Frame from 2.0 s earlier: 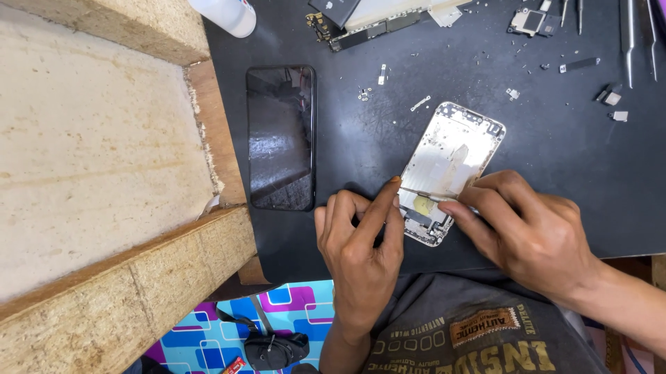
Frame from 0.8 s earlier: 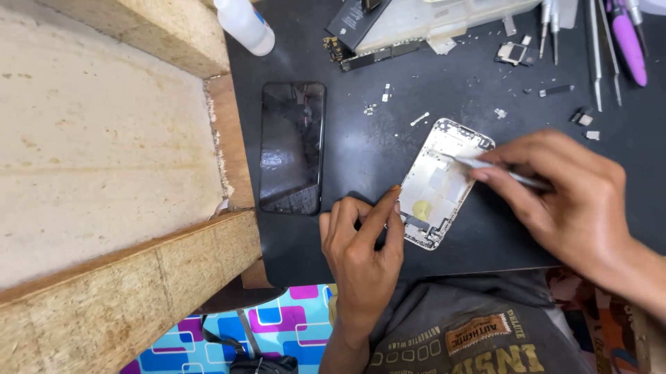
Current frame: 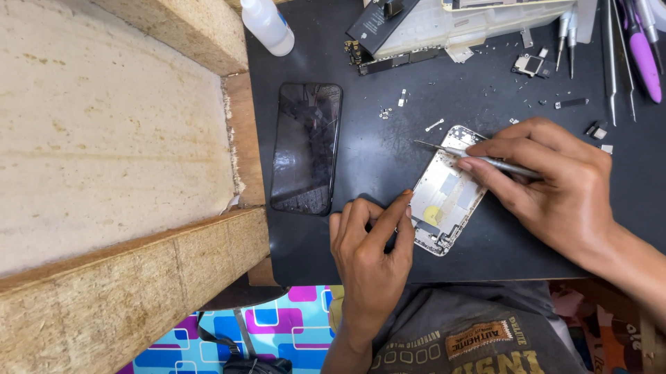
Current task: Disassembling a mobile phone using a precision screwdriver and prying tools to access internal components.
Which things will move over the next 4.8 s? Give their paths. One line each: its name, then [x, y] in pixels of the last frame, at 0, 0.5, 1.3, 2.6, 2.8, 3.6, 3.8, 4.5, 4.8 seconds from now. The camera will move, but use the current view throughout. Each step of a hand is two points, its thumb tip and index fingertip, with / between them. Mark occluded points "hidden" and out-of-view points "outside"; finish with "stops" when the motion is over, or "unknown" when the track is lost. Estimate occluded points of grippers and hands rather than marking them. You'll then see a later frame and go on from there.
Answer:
silver precision screwdriver: [481, 160] [475, 166] [496, 181] [461, 232] [461, 232] [459, 231] [455, 230] [454, 229] [448, 229]
left hand: [402, 209]/[409, 192] [403, 208]/[411, 191] [404, 210]/[406, 190] [398, 215]/[402, 207] stops
right hand: [465, 168]/[472, 152] [461, 174]/[467, 155] [482, 190]/[491, 168] [455, 244]/[460, 223] [456, 246]/[458, 224] [452, 242]/[458, 224] [448, 240]/[458, 225] [449, 241]/[457, 224] [449, 246]/[452, 226]

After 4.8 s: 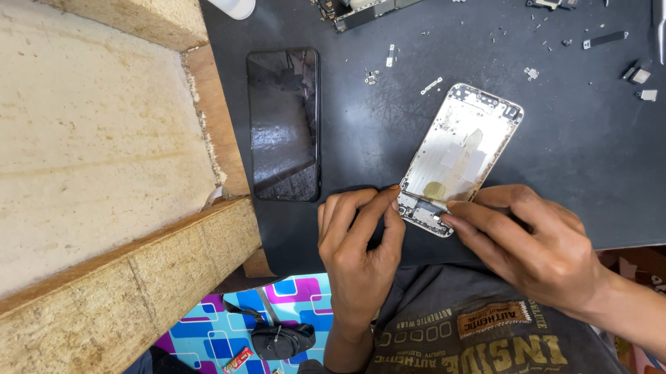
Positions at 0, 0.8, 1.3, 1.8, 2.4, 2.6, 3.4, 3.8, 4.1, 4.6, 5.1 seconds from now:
silver precision screwdriver: [451, 210] [459, 209] [459, 209] [464, 211] [560, 165] [588, 160] [614, 121] [478, 78] [458, 67] [454, 76] [450, 75]
silver phone rear housing: [460, 160] [460, 161] [460, 160] [459, 161] [458, 164] [456, 166] [456, 171] stops
left hand: [391, 199]/[397, 188] [391, 199]/[397, 189] [392, 199]/[398, 189] [393, 200]/[399, 189] [409, 193]/[405, 182] [405, 192]/[406, 184] [392, 172]/[402, 167] [401, 133]/[400, 128] [384, 105]/[386, 108] [393, 107]/[393, 110] [398, 111]/[398, 109]
right hand: [452, 228]/[455, 207] [448, 219]/[465, 194] [444, 221]/[458, 196] [442, 223]/[458, 201] [551, 164]/[574, 146] [588, 148]/[596, 136] [621, 103]/[578, 121] [464, 99]/[456, 89] [452, 82]/[442, 79] [460, 88]/[434, 78] [451, 92]/[440, 66]

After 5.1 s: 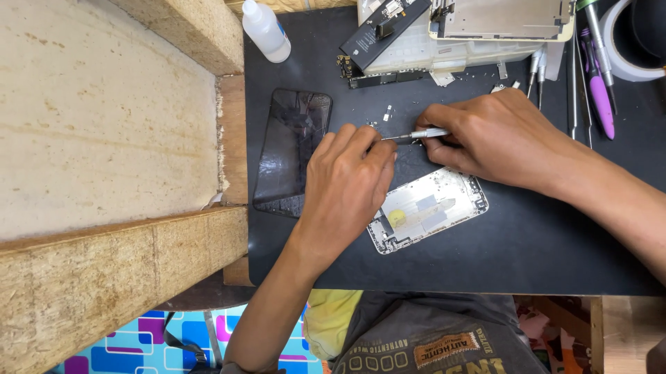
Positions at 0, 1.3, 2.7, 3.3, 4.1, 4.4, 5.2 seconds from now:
silver precision screwdriver: [431, 133] [446, 190] [483, 160] stops
left hand: [390, 149]/[390, 148] [417, 183]/[412, 177] [413, 167]/[412, 176] stops
right hand: [431, 146]/[425, 125] [435, 189]/[438, 177] [470, 171]/[465, 152] [466, 166]/[460, 151] [466, 161]/[467, 143] stops

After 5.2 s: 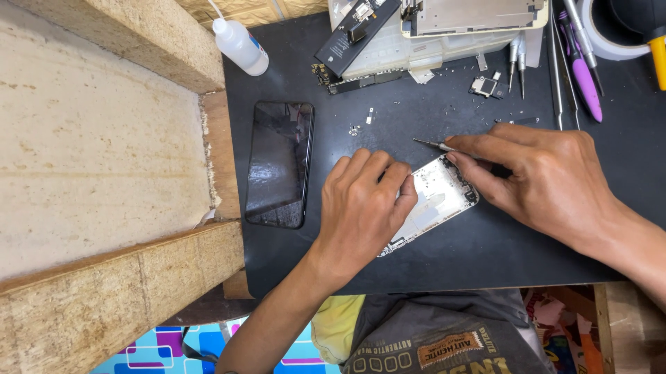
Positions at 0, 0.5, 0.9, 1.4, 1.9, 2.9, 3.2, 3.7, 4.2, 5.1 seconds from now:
silver precision screwdriver: [468, 156] [469, 156] [474, 150] [485, 204] [469, 211] [475, 211] [472, 211] stops
left hand: [399, 170]/[399, 181] [400, 170]/[398, 179] [397, 169]/[399, 181] [402, 169]/[398, 183] [405, 174]/[402, 179] [418, 174]/[413, 181] [416, 174]/[409, 180] [416, 172]/[410, 180] [418, 175]/[411, 179] [416, 177]/[407, 187]
right hand: [453, 160]/[448, 141] [455, 159]/[452, 140] [461, 162]/[459, 142] [473, 211]/[471, 192] [460, 212]/[457, 195] [467, 211]/[464, 201] [464, 210]/[463, 200] [465, 207]/[463, 199] [464, 210]/[461, 197] [459, 209]/[456, 196]

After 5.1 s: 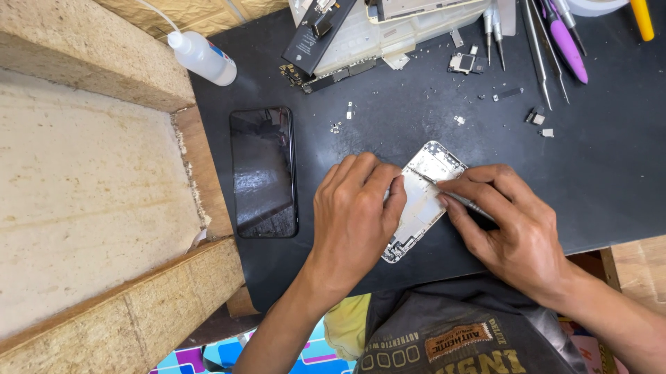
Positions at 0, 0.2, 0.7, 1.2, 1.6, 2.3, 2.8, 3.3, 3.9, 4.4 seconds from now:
silver precision screwdriver: [458, 196] [458, 195] [457, 193] [457, 193] [455, 193] [456, 192] [456, 191] [470, 185] [433, 165] [435, 165]
left hand: [399, 172]/[392, 183] [399, 172]/[392, 183] [399, 172]/[391, 185] [399, 172]/[391, 185] [399, 172]/[391, 185] [400, 172]/[391, 185] [398, 175]/[393, 182] [386, 185]/[392, 178] [388, 185]/[371, 192] [387, 184]/[370, 192]
right hand: [447, 198]/[442, 186] [445, 197]/[455, 189] [444, 196]/[456, 180] [444, 192]/[454, 191] [439, 194]/[458, 187] [440, 194]/[462, 184] [443, 190]/[455, 185] [456, 189]/[468, 183] [419, 172]/[426, 160] [421, 168]/[427, 160]

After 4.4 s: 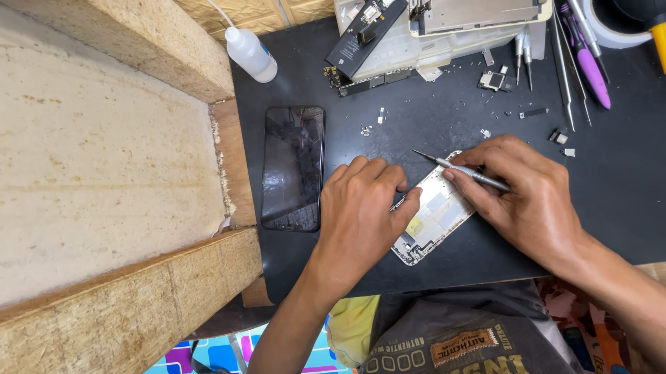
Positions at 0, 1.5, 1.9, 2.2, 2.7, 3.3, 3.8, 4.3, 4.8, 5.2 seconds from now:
silver precision screwdriver: [464, 171] [494, 191] [476, 215] [473, 213] [471, 212] stops
right hand: [450, 174]/[457, 167] [472, 192]/[480, 183] [466, 214]/[470, 209] [463, 214]/[469, 207] [462, 212]/[465, 206] [458, 214]/[465, 207] stops

